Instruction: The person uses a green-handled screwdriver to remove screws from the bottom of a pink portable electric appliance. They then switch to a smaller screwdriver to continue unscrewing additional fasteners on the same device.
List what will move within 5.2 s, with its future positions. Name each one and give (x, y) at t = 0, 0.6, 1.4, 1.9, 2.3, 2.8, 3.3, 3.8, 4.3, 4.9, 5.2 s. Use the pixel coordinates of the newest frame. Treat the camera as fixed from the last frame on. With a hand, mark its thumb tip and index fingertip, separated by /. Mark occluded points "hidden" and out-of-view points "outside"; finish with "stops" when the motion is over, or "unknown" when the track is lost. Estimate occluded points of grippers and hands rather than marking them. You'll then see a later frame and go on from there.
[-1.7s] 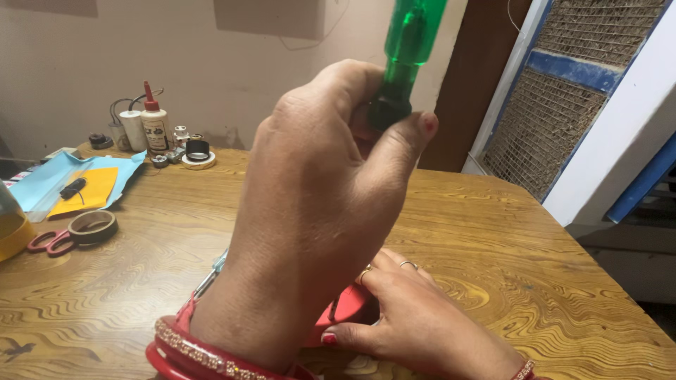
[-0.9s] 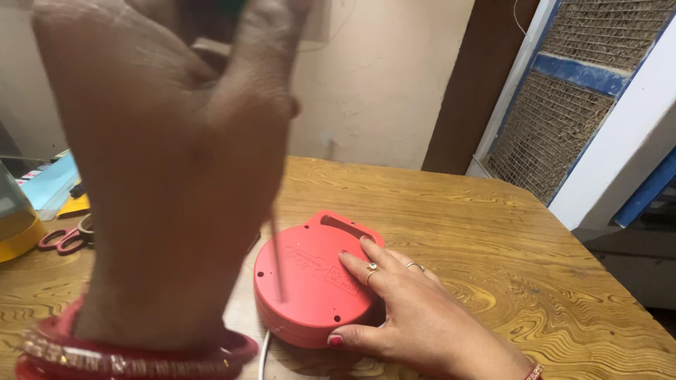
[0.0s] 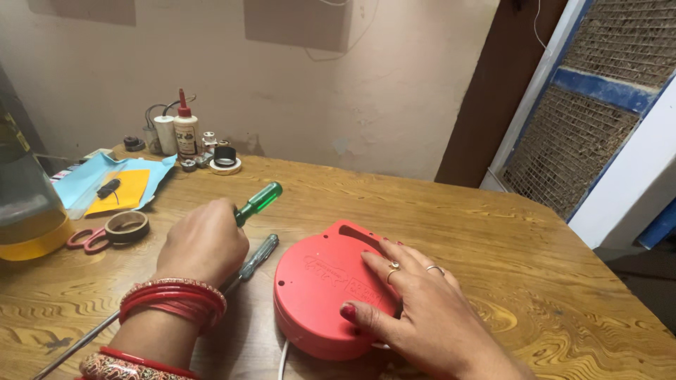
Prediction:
long green-handled screwdriver: (247, 211) (254, 223) stops
pink round extension reel: (334, 287) (334, 287) (334, 287) (346, 288) (347, 288) (347, 287) (347, 284) (351, 284) stops
left hand: (226, 227)/(226, 228) (239, 238)/(236, 239) (283, 211)/(257, 192) (395, 324)/(348, 239) (394, 344)/(356, 242) (385, 335)/(361, 269) (387, 329)/(368, 254) (381, 333)/(363, 253) (378, 336)/(365, 254) (381, 337)/(365, 250) (382, 329)/(364, 246)
right hand: (351, 309)/(369, 255) (350, 300)/(370, 250) (381, 261)/(403, 236) (397, 242)/(379, 250) (397, 239)/(375, 247) (397, 240)/(373, 252) (406, 236)/(379, 254) (415, 252)/(401, 246) (411, 252)/(396, 250) (416, 260)/(402, 244) (417, 256)/(401, 240)

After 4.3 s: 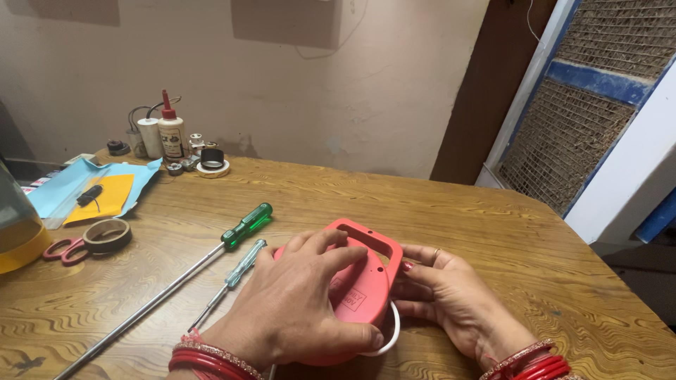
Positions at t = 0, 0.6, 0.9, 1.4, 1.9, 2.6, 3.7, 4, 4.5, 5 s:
small clear-handled screwdriver: (236, 275) (236, 275) (236, 275) (236, 275) (236, 275) (236, 275) (236, 275) (236, 275) (236, 275) (237, 256)
left hand: (367, 344)/(353, 258) (370, 345)/(354, 254) (371, 337)/(353, 250) (367, 347)/(354, 257) (375, 330)/(323, 226) (364, 339)/(336, 239) (305, 254)/(278, 247) (297, 253)/(275, 255) (236, 227)/(229, 228) (239, 266)/(227, 263)
right hand: (401, 254)/(387, 252) (407, 262)/(393, 246) (408, 258)/(392, 242) (400, 259)/(392, 250) (401, 265)/(391, 250) (402, 261)/(391, 252) (412, 251)/(403, 251) (415, 244)/(409, 239) (410, 243)/(406, 230) (368, 244)/(377, 225)

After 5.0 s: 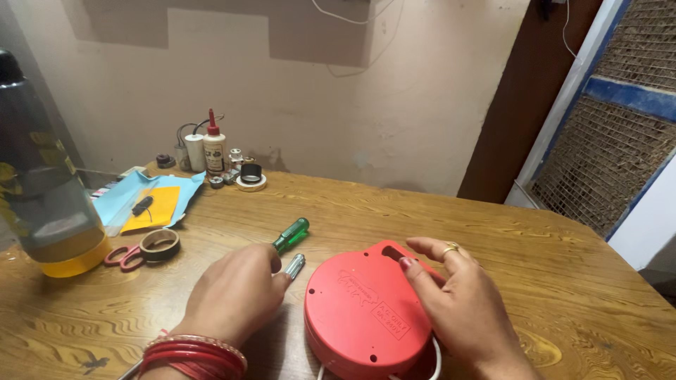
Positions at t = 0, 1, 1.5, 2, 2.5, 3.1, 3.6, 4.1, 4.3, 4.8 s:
small clear-handled screwdriver: (293, 269) (299, 265) (349, 261) (298, 231) (307, 257) (301, 252) (324, 306) (326, 304) (294, 274) (326, 277)
pink round extension reel: (369, 308) (366, 310) (410, 323) (422, 325) (420, 325) (420, 311) (419, 320) (420, 313) (416, 313) (393, 321)
left hand: (282, 278)/(270, 274) (304, 255)/(308, 275) (349, 264)/(355, 279) (302, 227)/(311, 236) (315, 243)/(316, 259) (321, 266)/(303, 272) (330, 330)/(330, 335) (336, 328)/(339, 315) (320, 285)/(313, 292) (361, 286)/(344, 306)
right hand: (409, 262)/(417, 244) (378, 293)/(392, 257) (396, 303)/(415, 253) (381, 329)/(401, 267) (377, 328)/(408, 278) (380, 376)/(391, 266) (384, 359)/(393, 264) (392, 361)/(393, 265) (381, 366)/(385, 265) (354, 369)/(383, 273)

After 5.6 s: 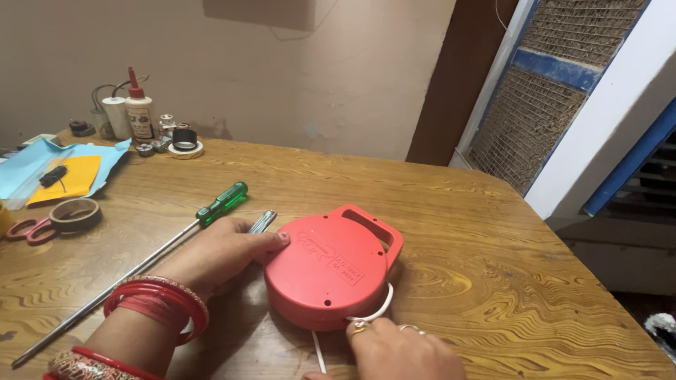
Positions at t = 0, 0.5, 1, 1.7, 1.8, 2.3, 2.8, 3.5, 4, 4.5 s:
small clear-handled screwdriver: (260, 225) (265, 226) (258, 224) (261, 223) (262, 225) (271, 228) (274, 227) (277, 223) (253, 177) (244, 171)
pink round extension reel: (330, 266) (331, 259) (324, 253) (323, 258) (324, 259) (334, 265) stops
white power cord: (320, 354) (366, 330) (406, 295) (431, 269) (430, 285) (418, 282) hidden hidden hidden hidden
left hand: (285, 233)/(275, 250) (285, 236)/(280, 242) (283, 231)/(279, 238) (284, 232)/(280, 237) (285, 235)/(280, 237) (296, 237)/(295, 242) (297, 237)/(293, 243) (301, 234)/(297, 240) (244, 174)/(261, 193) (246, 150)/(247, 151)
right hand: (316, 378)/(357, 329) (380, 347)/(386, 331) (451, 316)/(459, 313) (503, 290)/(514, 294) (488, 289)/(497, 288) (396, 204)/(400, 200) (327, 302)/(339, 225) (323, 323)/(322, 222) (329, 314)/(328, 234) (330, 306)/(327, 234)

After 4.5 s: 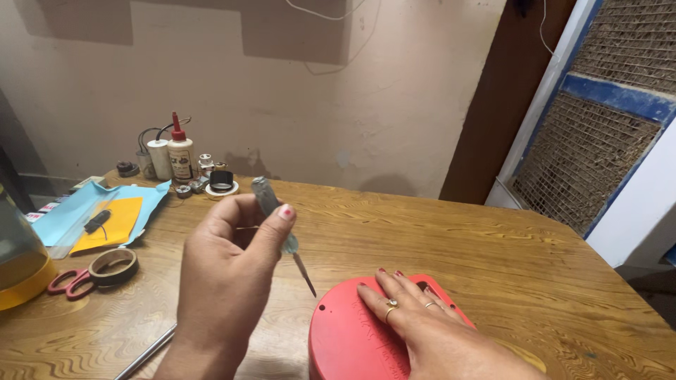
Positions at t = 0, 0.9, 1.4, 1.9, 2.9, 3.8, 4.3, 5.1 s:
small clear-handled screwdriver: (283, 230) (309, 242) (312, 242) (315, 254) (333, 229) (346, 222) (336, 225) (326, 218)
left hand: (285, 208)/(286, 207) (316, 240)/(275, 183) (324, 250)/(302, 172) (314, 231)/(321, 190) (352, 234)/(329, 217) (355, 227)/(343, 211) (359, 226)/(325, 208) (338, 226)/(325, 194)

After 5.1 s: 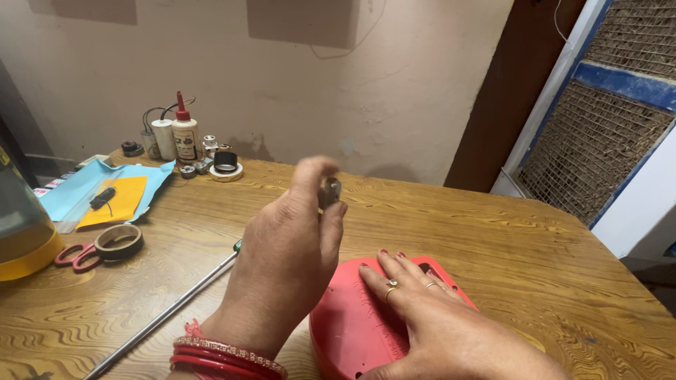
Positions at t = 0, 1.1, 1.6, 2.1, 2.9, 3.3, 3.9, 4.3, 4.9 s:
small clear-handled screwdriver: (330, 196) hidden hidden hidden (339, 283) (329, 283) (338, 281) (336, 286) (331, 294)
pink round extension reel: (379, 317) (379, 317) (389, 322) (387, 335) (394, 336) stops
left hand: (342, 204)/(329, 172) (342, 206)/(344, 176) (363, 216)/(366, 186) (373, 205)/(366, 182) (357, 199)/(371, 166) (362, 205)/(328, 221) (368, 215)/(361, 218) (334, 235)/(344, 235) (337, 238)/(335, 243)
right hand: outside/(370, 265) outside/(372, 267) (347, 360)/(361, 284) (335, 376)/(360, 306) (341, 378)/(377, 273) outside/(373, 274) outside/(375, 291) outside/(373, 285) outside/(373, 282)

